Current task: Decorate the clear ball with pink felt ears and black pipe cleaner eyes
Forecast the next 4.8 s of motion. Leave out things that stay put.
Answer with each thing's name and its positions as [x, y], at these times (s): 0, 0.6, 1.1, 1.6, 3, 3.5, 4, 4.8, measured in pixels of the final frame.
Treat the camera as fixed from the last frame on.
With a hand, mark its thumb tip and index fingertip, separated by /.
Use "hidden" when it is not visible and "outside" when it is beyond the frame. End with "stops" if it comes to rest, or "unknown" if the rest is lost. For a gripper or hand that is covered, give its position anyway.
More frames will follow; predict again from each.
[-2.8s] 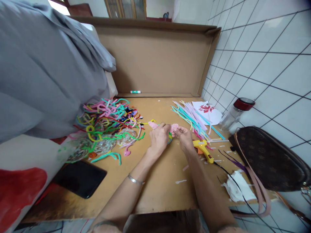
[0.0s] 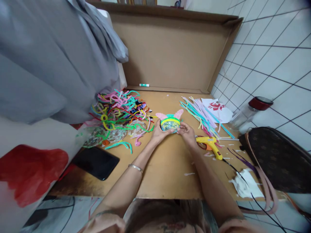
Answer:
clear ball with pink ears and green-yellow trim: [170, 124] [164, 117] [164, 116] [165, 115] [172, 122] stops
left hand: [173, 130]/[164, 119] [163, 119]/[159, 117] [165, 119]/[159, 114] [165, 119]/[159, 115] [176, 130]/[164, 115] unknown
right hand: [176, 128]/[179, 123] [186, 123]/[186, 122] [180, 128]/[175, 124] [173, 124]/[170, 124] [178, 125]/[180, 120] [179, 124]/[182, 120] [182, 126]/[185, 129] [181, 126]/[183, 134]

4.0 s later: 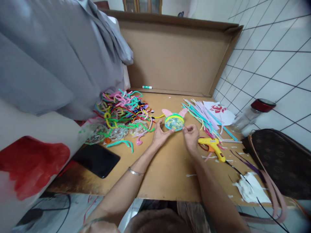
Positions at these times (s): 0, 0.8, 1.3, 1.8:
right hand: [184, 126]/[187, 130] [183, 126]/[185, 134] [184, 127]/[184, 129] [182, 126]/[181, 131]

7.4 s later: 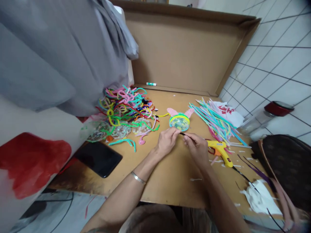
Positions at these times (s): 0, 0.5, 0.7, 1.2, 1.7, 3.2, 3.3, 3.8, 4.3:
short black pipe cleaner: [182, 134] [188, 134] [191, 137] [187, 136] [180, 138] [179, 139] [179, 139] [180, 134] [184, 138]
left hand: [180, 130]/[178, 138] [184, 133]/[183, 141] [189, 139]/[189, 145] [186, 141]/[186, 148] [181, 139]/[180, 139] [176, 142]/[177, 147] [176, 142]/[178, 146] [173, 137]/[175, 141] [178, 144]/[180, 150]
right hand: [186, 137]/[182, 136] [194, 133]/[192, 134] [195, 132]/[193, 134] [187, 135]/[186, 141] [183, 139]/[180, 142] [182, 140]/[180, 143] [182, 139]/[179, 142] [186, 137]/[184, 136] [190, 135]/[190, 136]

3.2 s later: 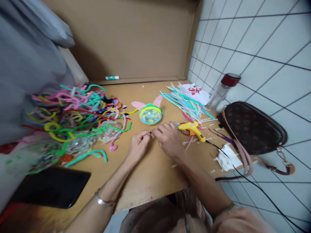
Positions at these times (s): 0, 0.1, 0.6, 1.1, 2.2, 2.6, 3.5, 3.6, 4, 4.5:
short black pipe cleaner: [151, 133] [151, 132] [150, 126] [156, 130] [153, 131] [152, 131] [152, 132] [151, 131] [151, 130] [153, 137]
left hand: [149, 137]/[152, 141] [148, 136]/[152, 140] [142, 132]/[146, 135] [151, 138]/[155, 143] [149, 131]/[151, 136] [145, 127]/[150, 134] [150, 134]/[151, 136] [149, 133]/[150, 134] [149, 130]/[150, 131] [153, 138]/[155, 139]
right hand: [154, 132]/[154, 135] [154, 131]/[152, 135] [157, 128]/[155, 128] [159, 125]/[161, 126] [156, 131]/[156, 136] [156, 131]/[159, 135] [155, 131]/[156, 135] [154, 131]/[155, 136] [155, 131]/[156, 135] [155, 135]/[156, 139]

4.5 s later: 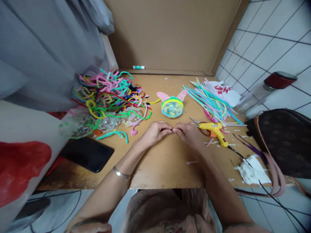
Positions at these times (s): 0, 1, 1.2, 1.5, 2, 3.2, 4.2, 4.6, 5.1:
short black pipe cleaner: [172, 130] [170, 122] stops
left hand: [172, 132]/[173, 133] [172, 123]/[169, 125] [170, 123]/[167, 126] [170, 124]/[168, 126] [170, 123]/[168, 127] [173, 123]/[172, 127] [175, 125]/[173, 126] [174, 126]/[170, 127] [172, 125]/[169, 125]

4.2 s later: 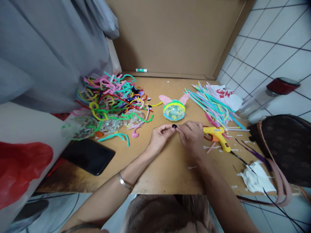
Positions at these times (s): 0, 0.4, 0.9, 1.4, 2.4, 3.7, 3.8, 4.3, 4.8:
left hand: [177, 129]/[175, 129] [176, 130]/[172, 130] [174, 129]/[170, 129] [175, 129]/[171, 131] [174, 127]/[173, 129] [175, 127]/[170, 131] [175, 127]/[171, 131] [175, 126]/[171, 130] [172, 126]/[170, 130]

